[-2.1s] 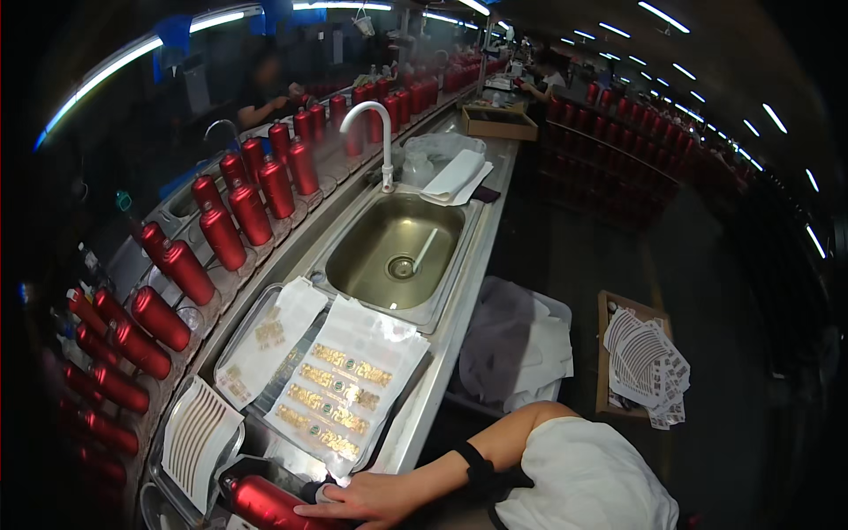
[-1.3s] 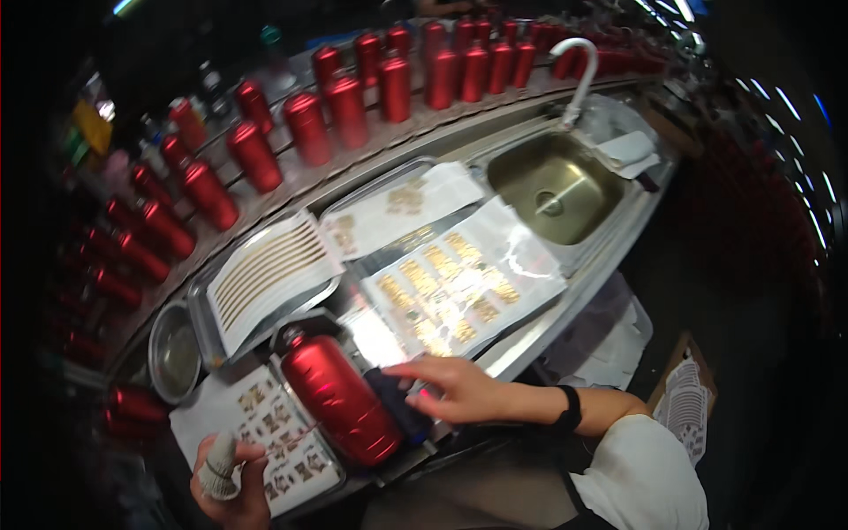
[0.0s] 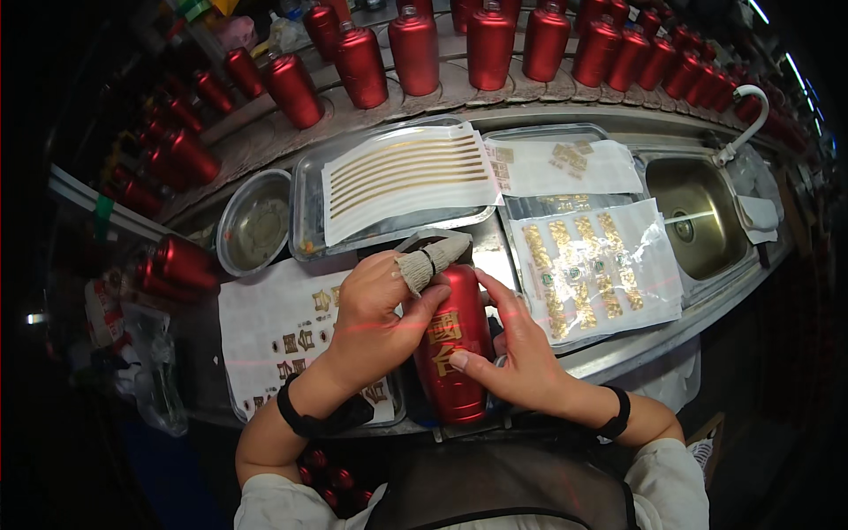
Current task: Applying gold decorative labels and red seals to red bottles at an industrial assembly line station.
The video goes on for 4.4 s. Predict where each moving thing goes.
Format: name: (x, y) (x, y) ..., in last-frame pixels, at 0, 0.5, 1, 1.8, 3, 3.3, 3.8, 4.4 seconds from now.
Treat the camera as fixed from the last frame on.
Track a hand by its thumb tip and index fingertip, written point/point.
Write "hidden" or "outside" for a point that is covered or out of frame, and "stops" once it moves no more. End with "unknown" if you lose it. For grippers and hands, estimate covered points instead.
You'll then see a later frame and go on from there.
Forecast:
red bottle: (450, 341) (446, 336) (434, 337) (433, 334) stops
left hand: (436, 289)/(452, 248) (386, 278)/(369, 225) (441, 326)/(404, 265) (437, 323)/(404, 266) (423, 297)/(413, 267) (419, 291)/(414, 268) (419, 289)/(413, 264) (414, 295)/(406, 268)
right hand: (452, 362)/(484, 271) (466, 351)/(492, 278) (433, 290)/(450, 250) (443, 301)/(454, 264) (438, 292)/(446, 261) (436, 292)/(444, 262) (438, 290)/(445, 261) (442, 298)/(451, 264)

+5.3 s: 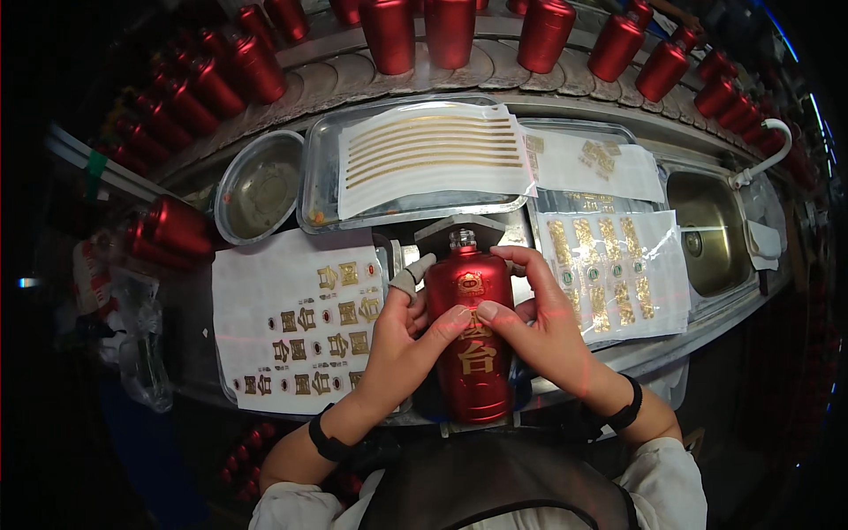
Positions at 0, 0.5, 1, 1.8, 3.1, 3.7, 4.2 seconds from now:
left hand: (464, 315)/(432, 261) (468, 362)/(433, 296) (470, 364)/(432, 288) unknown
right hand: (483, 312)/(500, 253) (507, 348)/(517, 273) (499, 363)/(519, 277) (495, 366)/(520, 279) (489, 316)/(510, 257) (487, 310)/(505, 259) (535, 330)/(548, 281)

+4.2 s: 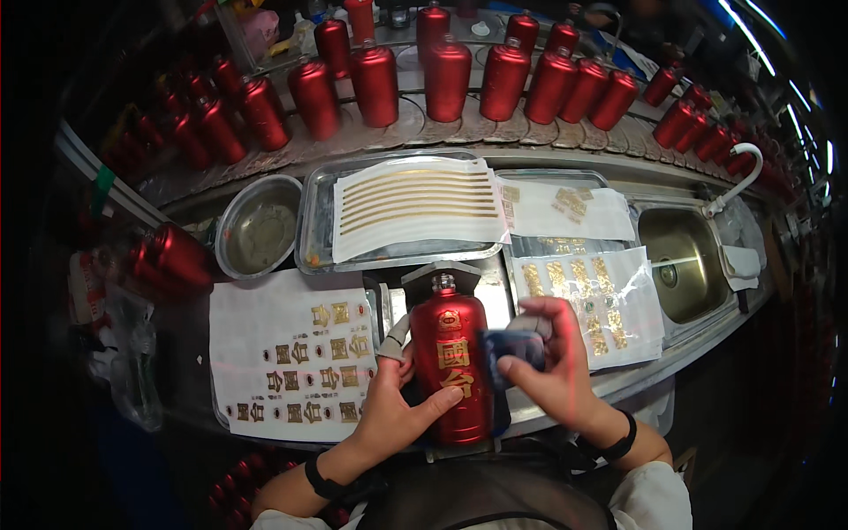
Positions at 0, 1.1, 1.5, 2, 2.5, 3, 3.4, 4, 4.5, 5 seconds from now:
red bottle: (452, 363) (449, 373) (446, 357) (461, 366) (469, 363) (461, 367) (463, 367) (463, 364) stops
blue squeegee card: (513, 352) (466, 331) (483, 415) (523, 355) (531, 375) (504, 386) (504, 382) (513, 380) (524, 378) (531, 376)
left hand: (459, 392)/(413, 321) (445, 389)/(415, 342) (428, 384)/(405, 325) (445, 392)/(438, 350) (467, 411)/(466, 379) (450, 369)/(449, 338) (446, 358)/(445, 326) (448, 363)/(448, 332) (453, 386)/(456, 353) (455, 416)/(460, 381)
right hand: (506, 358)/(516, 315) (461, 336)/(460, 311) (479, 427)/(475, 403) (520, 349)/(527, 336) (520, 374)/(527, 359) (497, 393)/(504, 367) (497, 383)/(504, 360) (506, 379)/(512, 359) (515, 376)/(522, 359) (520, 375)/(530, 355)

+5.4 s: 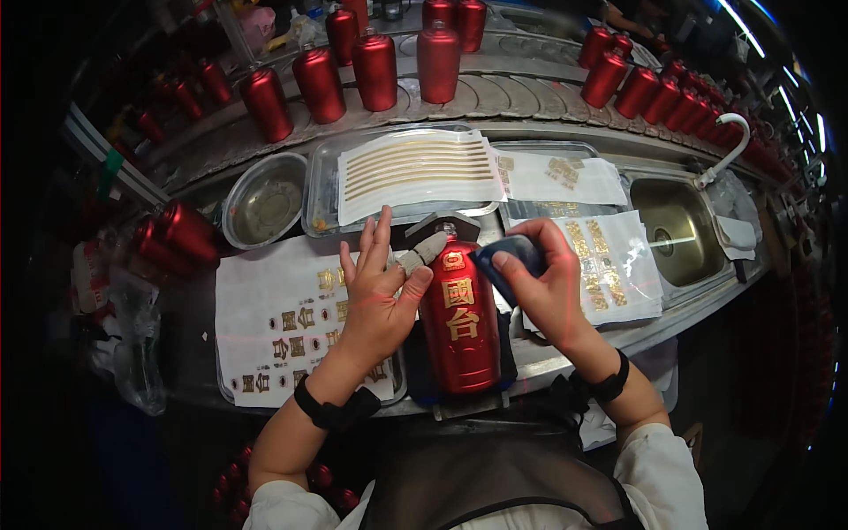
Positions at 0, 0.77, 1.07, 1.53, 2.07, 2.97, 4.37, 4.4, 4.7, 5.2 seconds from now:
blue squeegee card: (507, 260) (501, 322) (518, 291) (509, 337) (561, 268) (607, 244) hidden hidden hidden hidden
gold band decal with green emblem: (608, 262) (608, 262) (608, 262) (608, 262) (608, 262) (595, 262) (473, 370) (473, 378) (466, 373) (465, 357)
left hand: (425, 277)/(419, 264) (443, 322)/(416, 272) (452, 335)/(447, 289) (444, 324)/(452, 296) (388, 287)/(392, 255) (334, 284)/(341, 262) (407, 377)/(376, 321) (404, 386)/(377, 333) (395, 386)/(374, 346) (395, 362)/(377, 324)
right hand: (498, 261)/(508, 244) (497, 319)/(510, 302) (504, 300)/(520, 290) (499, 336)/(511, 318) (556, 266)/(563, 254) (588, 228)/(592, 220) (531, 373)/(524, 367) (533, 376)/(528, 371) (527, 363)/(529, 364) (516, 343)/(522, 345)

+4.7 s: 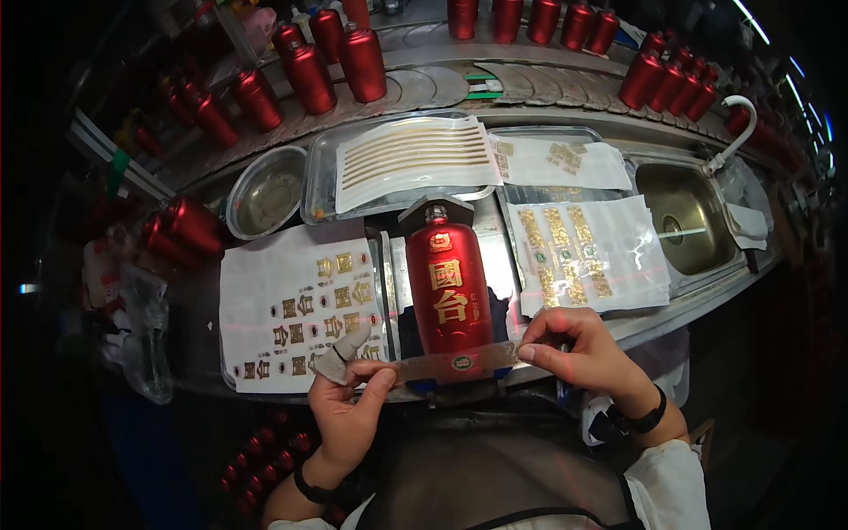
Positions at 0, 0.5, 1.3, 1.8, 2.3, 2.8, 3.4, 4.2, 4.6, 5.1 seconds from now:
gold band decal with green emblem: (461, 362) (462, 345) stops
left hand: (389, 373)/(369, 332) (393, 349)/(376, 310) (387, 346)/(373, 310) (390, 346)/(377, 310) (389, 347)/(376, 310) (391, 338)/(376, 303) (448, 352)/(405, 280) (428, 338)/(400, 278) (443, 368)/(410, 289) (454, 346)/(412, 276)
right hand: (524, 353)/(528, 354) (515, 332)/(522, 334) (509, 333)/(517, 334) (511, 334)/(519, 335) (508, 332)/(514, 333) (501, 329)/(505, 326) (483, 343)/(496, 296) (491, 344)/(496, 298) (484, 358)/(497, 297) (468, 344)/(497, 298)

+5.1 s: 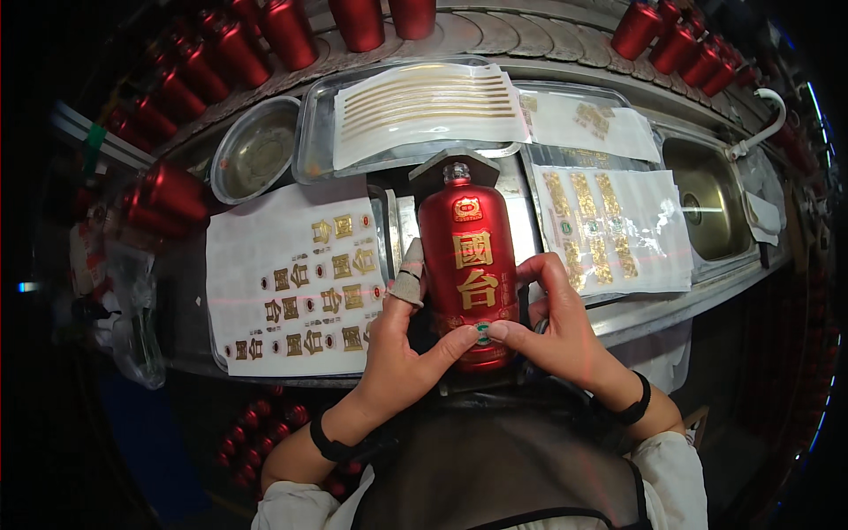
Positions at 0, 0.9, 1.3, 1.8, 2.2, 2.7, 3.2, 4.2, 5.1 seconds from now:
blue squeegee card: hidden hidden hidden hidden hidden hidden (518, 331) (489, 359) (537, 339)
left hand: (475, 332)/(427, 247) (485, 330)/(431, 242) (460, 328)/(419, 249) (470, 334)/(424, 251) (472, 338)/(422, 248) (466, 357)/(418, 257) (469, 359)/(422, 259) (442, 344)/(415, 258) (473, 373)/(428, 259)
right hand: (491, 329)/(522, 274) (504, 318)/(518, 271) (485, 326)/(520, 277) (485, 334)/(522, 278) (506, 341)/(519, 273) (556, 289)/(550, 265) (520, 337)/(531, 305) (496, 398)/(490, 403) (544, 319)/(556, 299)

